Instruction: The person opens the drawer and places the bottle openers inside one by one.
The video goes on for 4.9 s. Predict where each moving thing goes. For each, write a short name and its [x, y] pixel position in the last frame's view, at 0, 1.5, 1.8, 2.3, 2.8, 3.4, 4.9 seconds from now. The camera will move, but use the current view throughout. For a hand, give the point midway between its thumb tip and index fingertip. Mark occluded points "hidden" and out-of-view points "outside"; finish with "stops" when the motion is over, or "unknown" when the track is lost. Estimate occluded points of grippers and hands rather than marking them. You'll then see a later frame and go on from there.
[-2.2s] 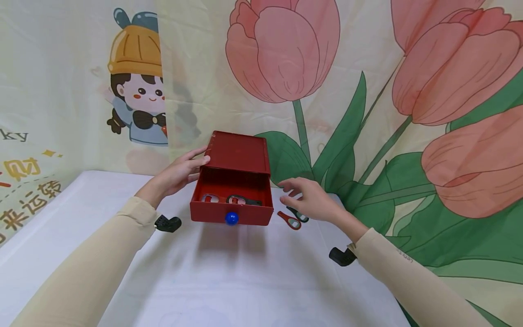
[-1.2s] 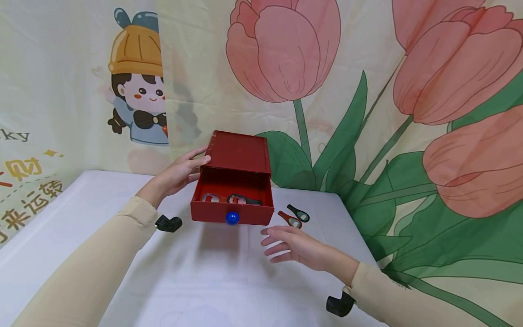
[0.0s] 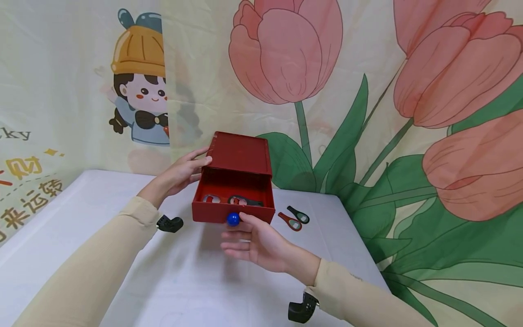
red top drawer with blue knob: [234, 206] [234, 197] [234, 194] [235, 190] [235, 186] [235, 183] [236, 181]
right hand: [229, 221] [226, 205] [228, 202] [228, 196] [229, 189] [230, 185] [229, 182]

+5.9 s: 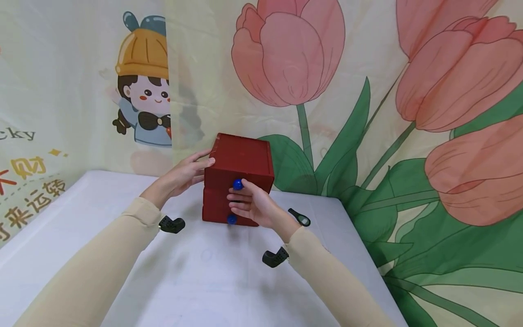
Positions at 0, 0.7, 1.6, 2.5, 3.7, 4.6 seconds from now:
right hand: [234, 186] [244, 198] [239, 207] [228, 204] stops

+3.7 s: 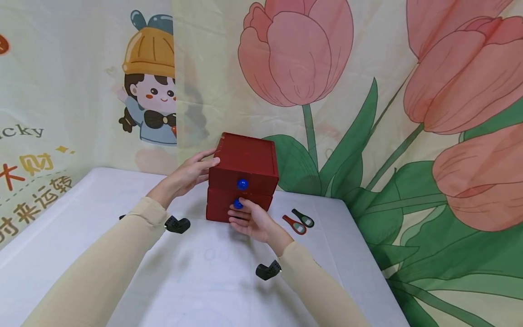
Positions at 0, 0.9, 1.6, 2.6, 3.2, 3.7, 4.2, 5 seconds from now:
red middle drawer with blue knob: [239, 200] [238, 202] [239, 205] [238, 209] [237, 212] [238, 215] [237, 217] [237, 220]
right hand: [234, 203] [233, 206] [233, 212] [232, 221] [231, 226] [231, 230] [230, 236] [230, 240]

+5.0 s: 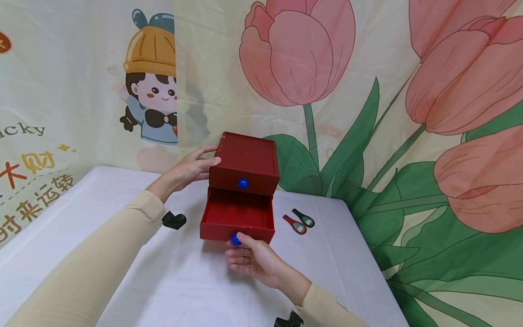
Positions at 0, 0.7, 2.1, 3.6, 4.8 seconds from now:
right hand: [230, 240] [228, 241] [288, 234] [291, 223] [290, 230]

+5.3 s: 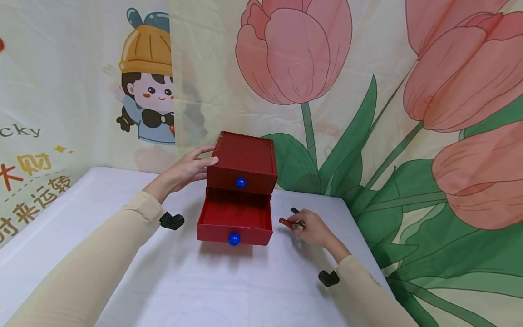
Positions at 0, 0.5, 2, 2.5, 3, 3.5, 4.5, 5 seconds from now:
red bottle opener: [290, 224] [289, 220] [247, 208] [235, 211] [226, 215] [221, 217] stops
right hand: [289, 228] [286, 224] [247, 212] [233, 214] [223, 216] [219, 219] [246, 211] [281, 207]

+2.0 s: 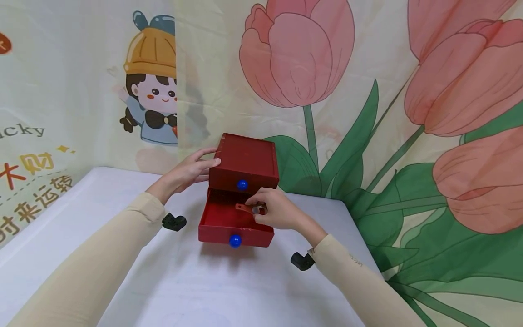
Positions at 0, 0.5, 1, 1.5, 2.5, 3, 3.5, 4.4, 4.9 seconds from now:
red bottle opener: [249, 209] [237, 212] [228, 216] [223, 218] stops
right hand: [249, 213] [235, 215] [225, 217] [220, 220] [248, 212] [283, 209] [299, 208] [303, 214] [299, 218]

